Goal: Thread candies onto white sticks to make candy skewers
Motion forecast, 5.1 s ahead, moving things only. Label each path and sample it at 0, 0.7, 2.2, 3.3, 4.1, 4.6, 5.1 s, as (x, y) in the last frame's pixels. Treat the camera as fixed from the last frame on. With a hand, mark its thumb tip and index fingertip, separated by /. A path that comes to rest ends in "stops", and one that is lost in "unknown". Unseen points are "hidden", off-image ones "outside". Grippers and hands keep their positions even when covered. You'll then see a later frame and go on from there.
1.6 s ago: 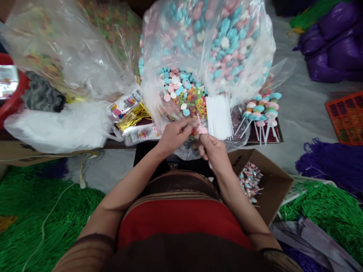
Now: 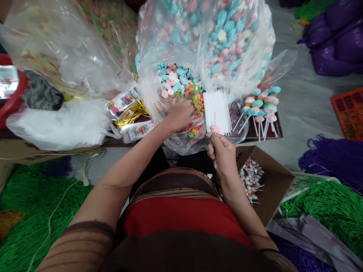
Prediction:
white skewer stick with pink base candy: (215, 130) (204, 127) (202, 130) (209, 127) (208, 108) (206, 107) (194, 130)
small gummy rings: hidden (189, 107) (196, 123) (208, 120) (209, 101) (206, 98) (192, 124)
blue macaron candy: hidden hidden hidden hidden (187, 107) (191, 114) (191, 115)
white macaron candy: hidden hidden hidden hidden (197, 115) (191, 111) (186, 106)
left hand: (194, 115)/(191, 116) (190, 103)/(192, 107) (202, 118)/(198, 129) (182, 101)/(182, 99) (188, 105)/(185, 107) (195, 111)/(192, 108) (185, 102)/(186, 104)
right hand: (213, 131)/(206, 138) (202, 131)/(201, 143) (199, 135)/(202, 140) (208, 129)/(206, 139) (195, 113)/(199, 118) (196, 111)/(197, 115) (193, 137)/(187, 138)

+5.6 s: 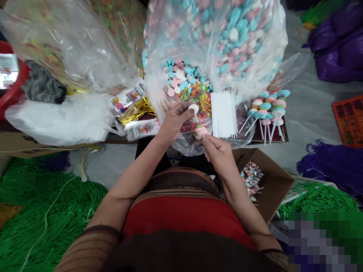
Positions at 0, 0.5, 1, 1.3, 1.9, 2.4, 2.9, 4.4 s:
white skewer stick with pink base candy: (201, 131) (205, 131) (216, 124) (222, 126) (224, 127) (220, 126) (205, 127) (204, 129)
small gummy rings: (199, 125) (202, 124) (216, 118) (222, 119) (225, 121) (220, 119) (203, 121) (202, 123)
blue macaron candy: (199, 115) (199, 116) (215, 110) (221, 110) (225, 111) (220, 110) (200, 114) (200, 116)
white macaron candy: (193, 109) (198, 114) (215, 113) (221, 114) (225, 115) (220, 114) (202, 117) (201, 119)
green and red gummy rings: hidden hidden hidden hidden hidden (187, 94) (193, 102) (198, 110)
left hand: (195, 107)/(193, 104) (200, 115)/(201, 110) (193, 103)/(196, 97) (191, 99)/(190, 101) (189, 104)/(191, 103) (191, 98)/(192, 96) (197, 97)/(199, 97) (202, 107)/(202, 106)
right hand: (201, 138)/(194, 140) (202, 134)/(196, 138) (213, 125)/(208, 133) (220, 127)/(215, 137) (222, 128)/(216, 138) (218, 127)/(214, 140) (203, 131)/(205, 146) (201, 131)/(198, 139)

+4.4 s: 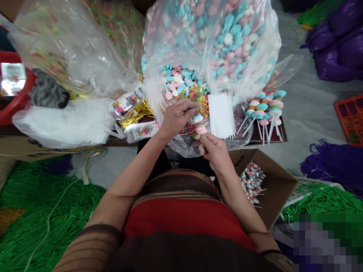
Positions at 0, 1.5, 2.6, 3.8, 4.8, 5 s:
white skewer stick with pink base candy: (201, 130) (212, 128) (209, 112) (211, 115) (205, 138) (205, 139)
small gummy rings: (200, 125) (211, 124) (207, 106) (211, 109) (203, 135) (203, 136)
blue macaron candy: (197, 117) (210, 117) (207, 98) (211, 101) (200, 128) (199, 129)
white macaron candy: (199, 120) (210, 121) (207, 102) (211, 104) (201, 131) (201, 132)
green and red gummy rings: (195, 112) (211, 112) (207, 91) (211, 95) (197, 122) (197, 124)
white macaron candy: hidden hidden (201, 120) (193, 116) (192, 114) (194, 117)
left hand: (199, 109)/(200, 108) (173, 92)/(175, 90) (199, 114)/(197, 121) (194, 117)/(197, 115) (192, 116)/(193, 109) (193, 120)/(196, 112)
right hand: (199, 132)/(196, 140) (214, 130)/(211, 139) (200, 120)/(203, 117) (209, 121)/(207, 125) (207, 144)/(201, 144) (207, 145)/(203, 147)

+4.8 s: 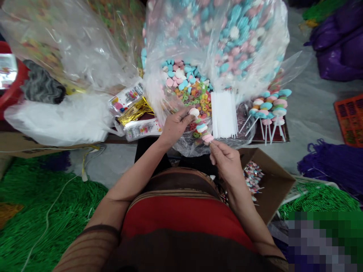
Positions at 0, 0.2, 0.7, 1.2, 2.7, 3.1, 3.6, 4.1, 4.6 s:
white skewer stick with pink base candy: (206, 137) (207, 138) (199, 132) (202, 130) hidden hidden hidden hidden hidden
white skewer stick: hidden hidden hidden hidden hidden (218, 131) (209, 171) (214, 148) (210, 120)
small gummy rings: (205, 134) (205, 135) (198, 129) (200, 126) hidden hidden hidden hidden hidden
white macaron candy: (202, 130) (203, 131) (197, 125) (199, 123) hidden hidden hidden hidden hidden
left hand: (194, 114)/(195, 106) (195, 118)/(198, 110) (191, 115)/(195, 108) (193, 116)/(197, 104) (186, 117)/(189, 107) (185, 116)/(191, 110) (210, 143)/(204, 131) (186, 132)/(185, 127) (177, 124)/(182, 122)
right hand: (209, 144)/(202, 144) (209, 144)/(204, 146) (200, 137)/(194, 147) (203, 135)/(197, 143) (231, 99)/(230, 101) (212, 120)/(207, 127) (206, 158)/(198, 154) (214, 150)/(205, 146) (208, 116)/(203, 121)

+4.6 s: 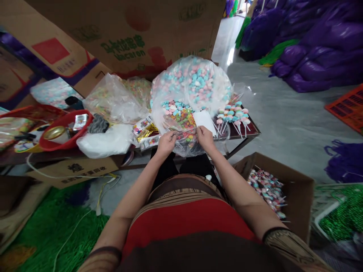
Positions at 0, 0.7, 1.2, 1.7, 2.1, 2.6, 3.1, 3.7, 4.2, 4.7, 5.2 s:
white skewer stick: (199, 130) (200, 128) (203, 128) (203, 128) (202, 127) (198, 123) (198, 116) (197, 118) (195, 118) (194, 132) (191, 138)
blue macaron candy: hidden hidden hidden hidden hidden (180, 114) (192, 119) (187, 125) (184, 125) stops
left hand: (176, 136)/(179, 134) (179, 130)/(183, 129) (174, 130)/(176, 134) (176, 115)/(178, 119) (176, 118)/(178, 117) (179, 112)/(179, 114) (182, 121)/(181, 120) (184, 121)/(189, 124) (186, 126)/(188, 128) (184, 123)/(186, 124) (184, 125)/(187, 124)
right hand: (196, 127)/(194, 132) (198, 127)/(198, 131) (199, 128)/(201, 133) (200, 129)/(201, 134) (199, 130)/(199, 135) (195, 123)/(193, 124) (189, 117)/(191, 122) (185, 123)/(189, 126) (187, 120)/(188, 127) (189, 136)/(185, 137) (186, 139)/(184, 146)

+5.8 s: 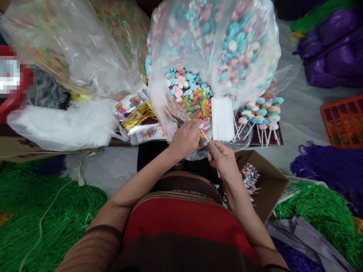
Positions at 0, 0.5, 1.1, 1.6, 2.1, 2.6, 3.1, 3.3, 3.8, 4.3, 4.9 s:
white skewer stick: (209, 141) (208, 140) (223, 136) (221, 136) (214, 134) (208, 133) (207, 132) (206, 132) (206, 133) (206, 134) (214, 131)
pink macaron candy: (201, 127) (200, 123) (223, 133) (221, 133) (213, 132) (207, 132) (206, 131) (205, 130) (205, 132) (206, 133) (214, 128)
blue macaron candy: hidden hidden (223, 136) (221, 136) (214, 135) (208, 135) (207, 134) (206, 133) (206, 135) (207, 136) (214, 131)
dark red gummy rings: hidden hidden hidden hidden (195, 106) (195, 109) (195, 109) (200, 114) (196, 109) (194, 112) (215, 123)
left hand: (197, 129)/(202, 123) (198, 127)/(204, 120) (194, 110)/(197, 110) (194, 112)/(198, 113) (195, 105)/(191, 105) (196, 106)/(191, 108) (196, 106)/(194, 108) (200, 109)/(197, 111) (193, 109)/(192, 109) (193, 113)/(192, 114) (200, 115)/(204, 114)
right hand: (207, 141)/(204, 148) (204, 142)/(202, 148) (225, 137)/(218, 144) (223, 138)/(217, 145) unknown

